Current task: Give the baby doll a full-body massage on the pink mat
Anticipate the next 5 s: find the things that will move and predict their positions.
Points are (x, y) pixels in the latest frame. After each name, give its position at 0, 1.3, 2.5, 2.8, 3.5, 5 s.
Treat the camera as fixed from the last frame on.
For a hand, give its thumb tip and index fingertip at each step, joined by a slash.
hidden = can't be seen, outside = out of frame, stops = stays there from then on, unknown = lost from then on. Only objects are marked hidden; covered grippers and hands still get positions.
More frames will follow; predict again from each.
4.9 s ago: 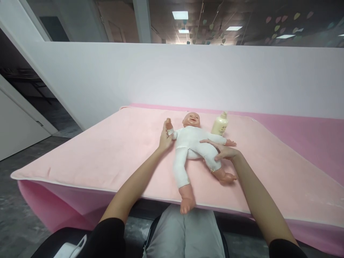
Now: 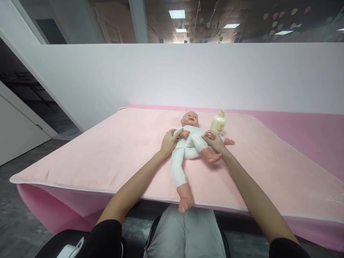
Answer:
left hand: (176, 138)/(182, 129) (165, 131)/(158, 126) (169, 132)/(164, 125) (160, 129)/(160, 129) (167, 130)/(168, 129) (164, 130)/(162, 128)
right hand: (202, 136)/(206, 136) (210, 158)/(214, 152) (213, 166)/(201, 154) (206, 147)/(204, 148) (216, 133)/(212, 133) unknown

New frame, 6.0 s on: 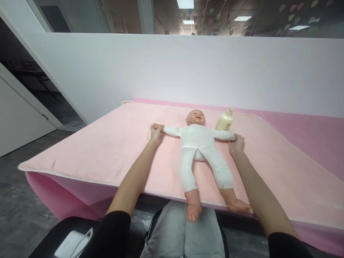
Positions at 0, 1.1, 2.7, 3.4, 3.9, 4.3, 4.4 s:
left hand: (163, 126)/(155, 123) (158, 126)/(155, 122) (166, 127)/(163, 126) stops
right hand: (234, 135)/(237, 134) (241, 139)/(244, 137) (233, 131)/(235, 134) (244, 133)/(238, 135) (231, 134)/(236, 133) unknown

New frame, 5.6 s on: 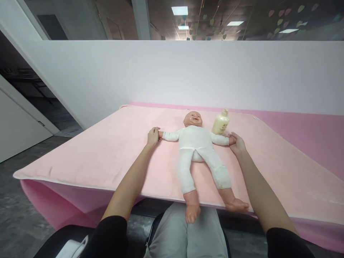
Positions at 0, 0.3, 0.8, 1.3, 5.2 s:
baby doll with white cloth body: (195, 144) (195, 144) (195, 144) (195, 144) (250, 165)
left hand: (157, 128)/(161, 129) (157, 128)/(161, 129) (157, 128)/(161, 129) (157, 129)/(160, 130) (213, 160)/(222, 151)

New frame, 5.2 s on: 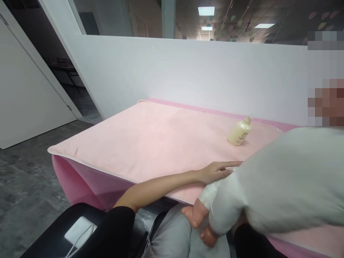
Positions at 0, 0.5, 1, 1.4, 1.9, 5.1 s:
baby doll with white cloth body: (279, 183) (215, 150) (208, 150) (207, 150) (204, 148) (207, 146)

